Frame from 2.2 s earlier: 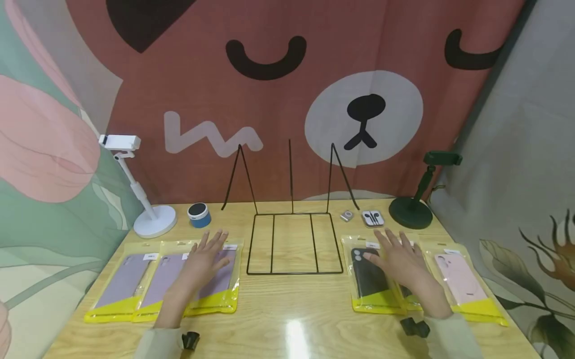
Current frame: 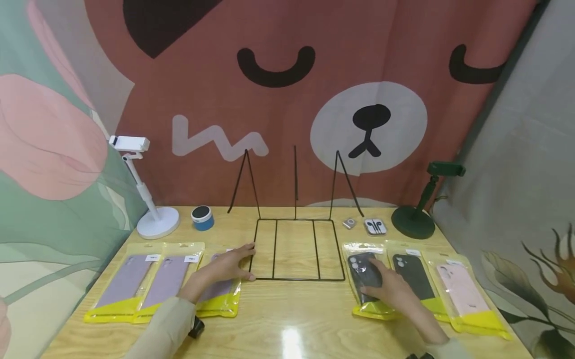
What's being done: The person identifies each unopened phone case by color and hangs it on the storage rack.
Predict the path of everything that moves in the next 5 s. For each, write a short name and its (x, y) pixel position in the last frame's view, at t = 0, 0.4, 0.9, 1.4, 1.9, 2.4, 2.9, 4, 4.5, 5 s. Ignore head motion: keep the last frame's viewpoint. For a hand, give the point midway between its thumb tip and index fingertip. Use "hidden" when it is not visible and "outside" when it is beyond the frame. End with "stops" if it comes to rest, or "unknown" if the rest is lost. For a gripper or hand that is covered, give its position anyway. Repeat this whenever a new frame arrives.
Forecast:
black phone case in yellow pouch: (369, 278) (355, 277) (304, 248) (300, 232) (296, 180) stops
black phone case in yellow pouch: (415, 278) (415, 278) (415, 278) (415, 278) (415, 278) (415, 278) (402, 273) (396, 280) (370, 277) (320, 256)
right hand: (368, 275) (361, 270) (321, 251) (313, 231) (328, 214) (410, 274) (399, 284) (400, 274) (376, 272) (335, 264)

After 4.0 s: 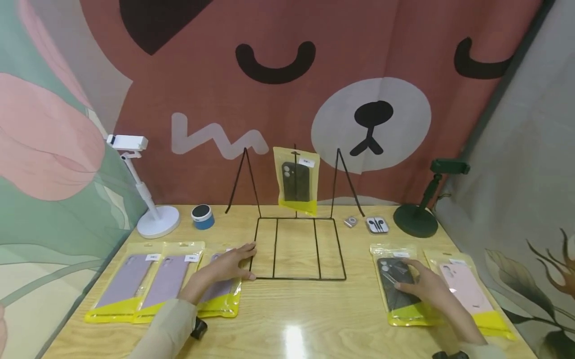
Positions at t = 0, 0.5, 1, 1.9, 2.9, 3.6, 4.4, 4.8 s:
black phone case in yellow pouch: (399, 283) (372, 283) (320, 260) (304, 247) (296, 192) stops
pink phone case in yellow pouch: (467, 289) (467, 289) (467, 289) (467, 289) (467, 289) (461, 287) (461, 291) (441, 297)
right hand: (402, 274) (378, 272) (336, 266) (313, 246) (341, 222) (457, 290) (463, 289) (445, 284)

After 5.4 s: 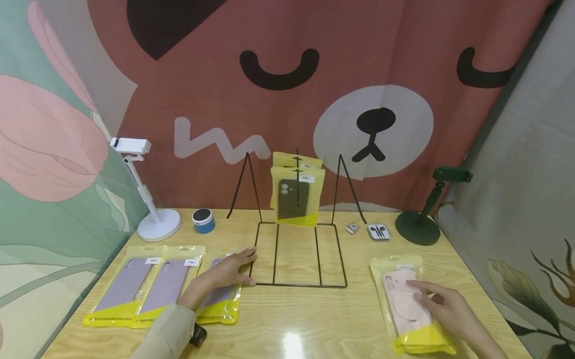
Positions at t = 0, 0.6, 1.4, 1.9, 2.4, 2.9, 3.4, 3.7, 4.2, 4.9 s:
pink phone case in yellow pouch: (410, 304) (381, 300) (372, 270) (371, 272) (371, 271) (361, 249) (352, 216) (348, 203) (342, 207) (342, 207)
right hand: (415, 291) (391, 295) (392, 271) (389, 268) (389, 267) (376, 243) (369, 213) (370, 206) (384, 243) (360, 269)

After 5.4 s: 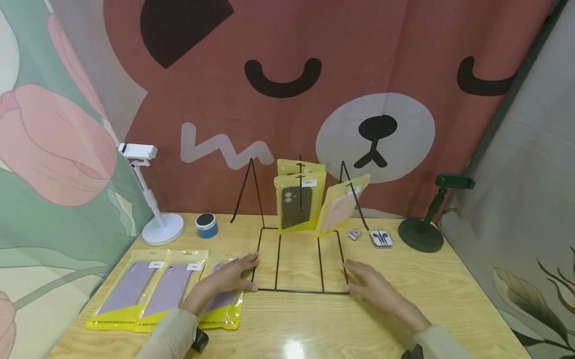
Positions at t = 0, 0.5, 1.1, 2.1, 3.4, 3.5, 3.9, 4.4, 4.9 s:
purple phone case in yellow pouch: (127, 289) (127, 289) (127, 289) (127, 289) (131, 286) (131, 286) (131, 287) (112, 274) (182, 271)

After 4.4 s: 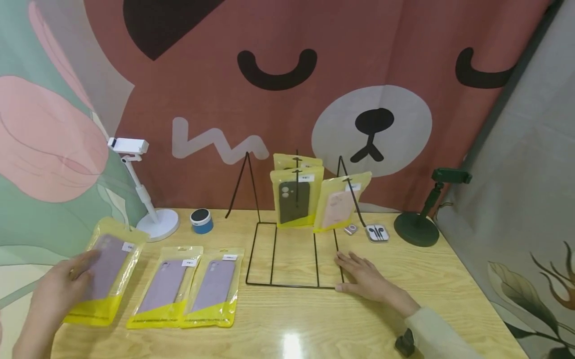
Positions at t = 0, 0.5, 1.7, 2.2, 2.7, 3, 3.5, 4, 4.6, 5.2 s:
purple phone case in yellow pouch: (104, 272) (172, 272) (224, 267) (216, 270) (216, 266) (221, 259) (227, 224) (241, 198) stops
left hand: (97, 261) (162, 270) (214, 258) (206, 266) (208, 257) (213, 249) (224, 216) (210, 229) (176, 275) (170, 269)

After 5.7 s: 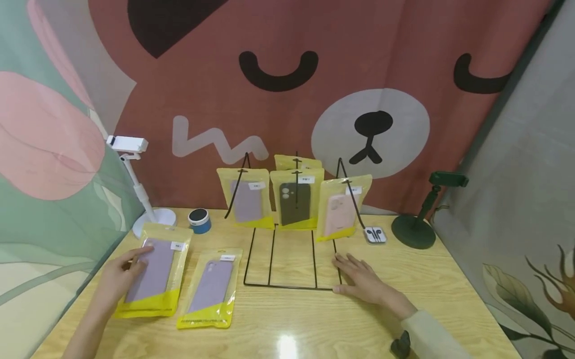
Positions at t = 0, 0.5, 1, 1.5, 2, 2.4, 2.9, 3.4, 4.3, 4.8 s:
purple phone case in yellow pouch: (155, 271) (150, 261) (182, 267) (210, 273) (215, 275) (215, 268) (224, 244) (232, 217) (242, 211) (242, 211)
left hand: (149, 256) (135, 250) (165, 259) (196, 260) (202, 258) (205, 251) (214, 229) (219, 210) (218, 275) (226, 273)

